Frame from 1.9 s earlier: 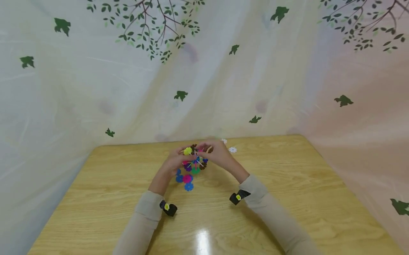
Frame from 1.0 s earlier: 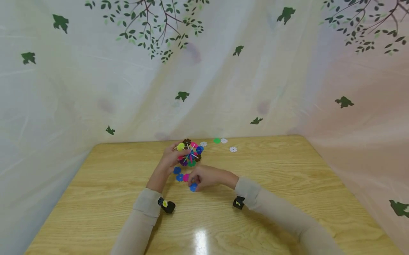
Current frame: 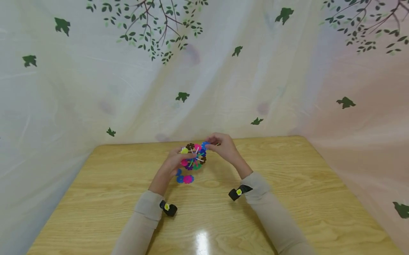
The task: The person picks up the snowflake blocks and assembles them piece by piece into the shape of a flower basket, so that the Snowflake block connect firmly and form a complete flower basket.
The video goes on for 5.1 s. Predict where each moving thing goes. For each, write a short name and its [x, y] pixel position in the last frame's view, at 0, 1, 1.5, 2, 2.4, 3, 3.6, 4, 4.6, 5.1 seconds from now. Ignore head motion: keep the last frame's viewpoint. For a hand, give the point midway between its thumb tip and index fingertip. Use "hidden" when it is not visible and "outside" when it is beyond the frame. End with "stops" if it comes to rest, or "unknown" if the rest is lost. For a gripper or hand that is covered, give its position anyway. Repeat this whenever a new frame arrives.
multicolored snowflake block basket: [193, 157] [194, 156] [194, 155] [186, 150] [186, 150] [189, 146] [193, 148] [196, 151] [197, 154] [196, 156]
blue snowflake block: [204, 145] [200, 147] [199, 145] [191, 139] [189, 140] [186, 135] [189, 138] [192, 141] [195, 143] [191, 147]
pink snowflake block: [188, 179] [188, 179] [188, 179] [188, 179] [188, 179] [195, 181] [208, 155] [206, 140] [204, 143] [199, 144]
left hand: [196, 153] [195, 151] [195, 149] [186, 143] [185, 143] [184, 143] [189, 146] [192, 149] [195, 150] [196, 151]
right hand: [205, 144] [200, 144] [200, 144] [192, 169] [187, 179] [194, 182] [207, 154] [206, 139] [203, 142] [199, 144]

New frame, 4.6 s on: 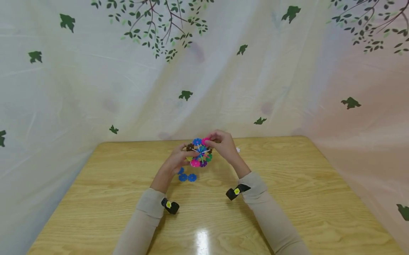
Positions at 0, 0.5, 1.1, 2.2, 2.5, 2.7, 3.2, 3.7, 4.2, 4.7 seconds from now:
multicolored snowflake block basket: [199, 153] [198, 155] [198, 155] [192, 151] [183, 146] [183, 147] [186, 147] [188, 147] [188, 147] [189, 150]
pink snowflake block: [206, 142] [202, 144] [202, 144] [187, 141] [178, 137] [177, 137] [180, 137] [180, 140] [180, 138] [184, 140]
blue snowflake block: [192, 178] [192, 178] [192, 178] [192, 178] [192, 178] [192, 178] [191, 179] [193, 183] [200, 185] [212, 161]
left hand: [197, 149] [199, 150] [199, 149] [191, 145] [182, 141] [182, 140] [187, 140] [188, 144] stops
right hand: [206, 141] [202, 143] [203, 143] [199, 144] [195, 168] [195, 176] [191, 181] [193, 184] [199, 185] [212, 159]

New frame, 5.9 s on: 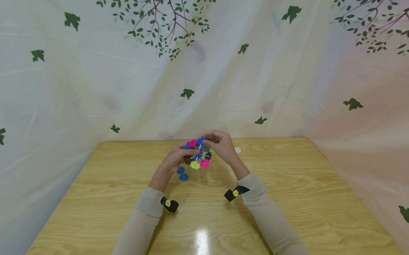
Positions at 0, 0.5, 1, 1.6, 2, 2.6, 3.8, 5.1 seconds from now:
white snowflake block: [238, 149] [238, 149] [238, 149] [238, 149] [238, 149] [238, 149] [236, 149] [206, 145]
right hand: [203, 139] [202, 140] [202, 141] [202, 141] [204, 141] [199, 146] [235, 149] [205, 142]

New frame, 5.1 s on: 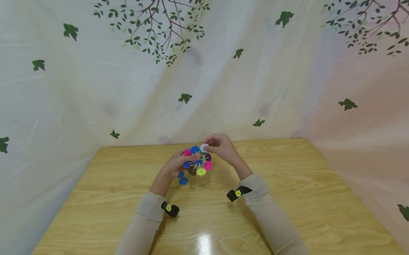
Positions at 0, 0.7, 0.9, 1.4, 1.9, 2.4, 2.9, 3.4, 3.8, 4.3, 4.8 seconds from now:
blue snowflake block: [195, 149] [193, 148] [193, 148] [193, 148] [192, 147] [195, 150] [194, 154] [191, 153] [187, 151] [186, 150] hidden
white snowflake block: [204, 148] [202, 147] [202, 148] [201, 148] [200, 147] [203, 150] [201, 152] [199, 152] [195, 148] stops
white snowflake block: [228, 143] [228, 143] [228, 143] [228, 143] [228, 143] [228, 143] [228, 143] [228, 143] [228, 143] [226, 144] [222, 151]
right hand: [204, 145] [202, 146] [203, 146] [201, 147] [201, 147] [202, 148] [200, 150] [207, 141] [225, 139] [226, 146] [221, 150]

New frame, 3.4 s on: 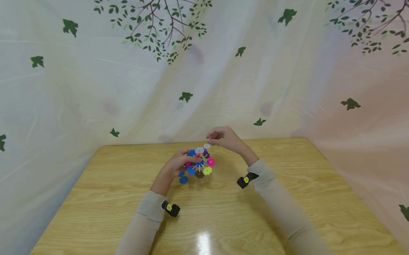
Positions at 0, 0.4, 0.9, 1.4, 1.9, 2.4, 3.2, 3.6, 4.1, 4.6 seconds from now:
multicolored snowflake block basket: [200, 163] [197, 159] [195, 158] [197, 158] [198, 158] [198, 157] [199, 153] [200, 147] [218, 147] [238, 154]
white snowflake block: [199, 151] [196, 147] [194, 146] [195, 146] [195, 148] [195, 146] [194, 142] [195, 137] [212, 136] [232, 143]
white snowflake block: [229, 142] [229, 142] [227, 143] [223, 151] [206, 145] [203, 147] [201, 142] [205, 135] [221, 135] [241, 143]
left hand: [200, 155] [193, 151] [194, 151] [196, 153] [197, 151] [197, 151] [197, 146] [195, 143] [212, 143] [229, 147]
right hand: [208, 141] [226, 138] [227, 145] [222, 149] [206, 143] [203, 145] [205, 139] [213, 142] [231, 143] [248, 150]

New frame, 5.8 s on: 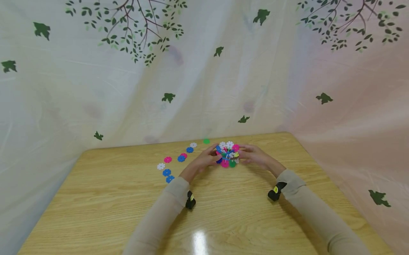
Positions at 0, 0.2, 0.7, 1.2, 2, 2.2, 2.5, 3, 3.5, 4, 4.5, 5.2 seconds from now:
blue snowflake block: [169, 179] [169, 179] [169, 179] [169, 179] [169, 179] [166, 175] [169, 176] [178, 169] [181, 151] [183, 146] [185, 145] [179, 145]
blue snowflake block: [167, 172] [167, 172] [167, 172] [167, 172] [167, 172] [165, 169] [165, 169] [168, 167] [175, 155] [178, 150] [180, 149] [175, 148]
left hand: [221, 149] [221, 150] [216, 147] [182, 148] [167, 167] [168, 167] [167, 169] [171, 164] [175, 154] [179, 148] [181, 146] [178, 146]
right hand: [238, 149] [238, 149] [239, 146] [211, 142] [171, 175] [169, 176] [172, 176] [180, 167] [182, 148] [184, 142] [186, 141] [180, 140]

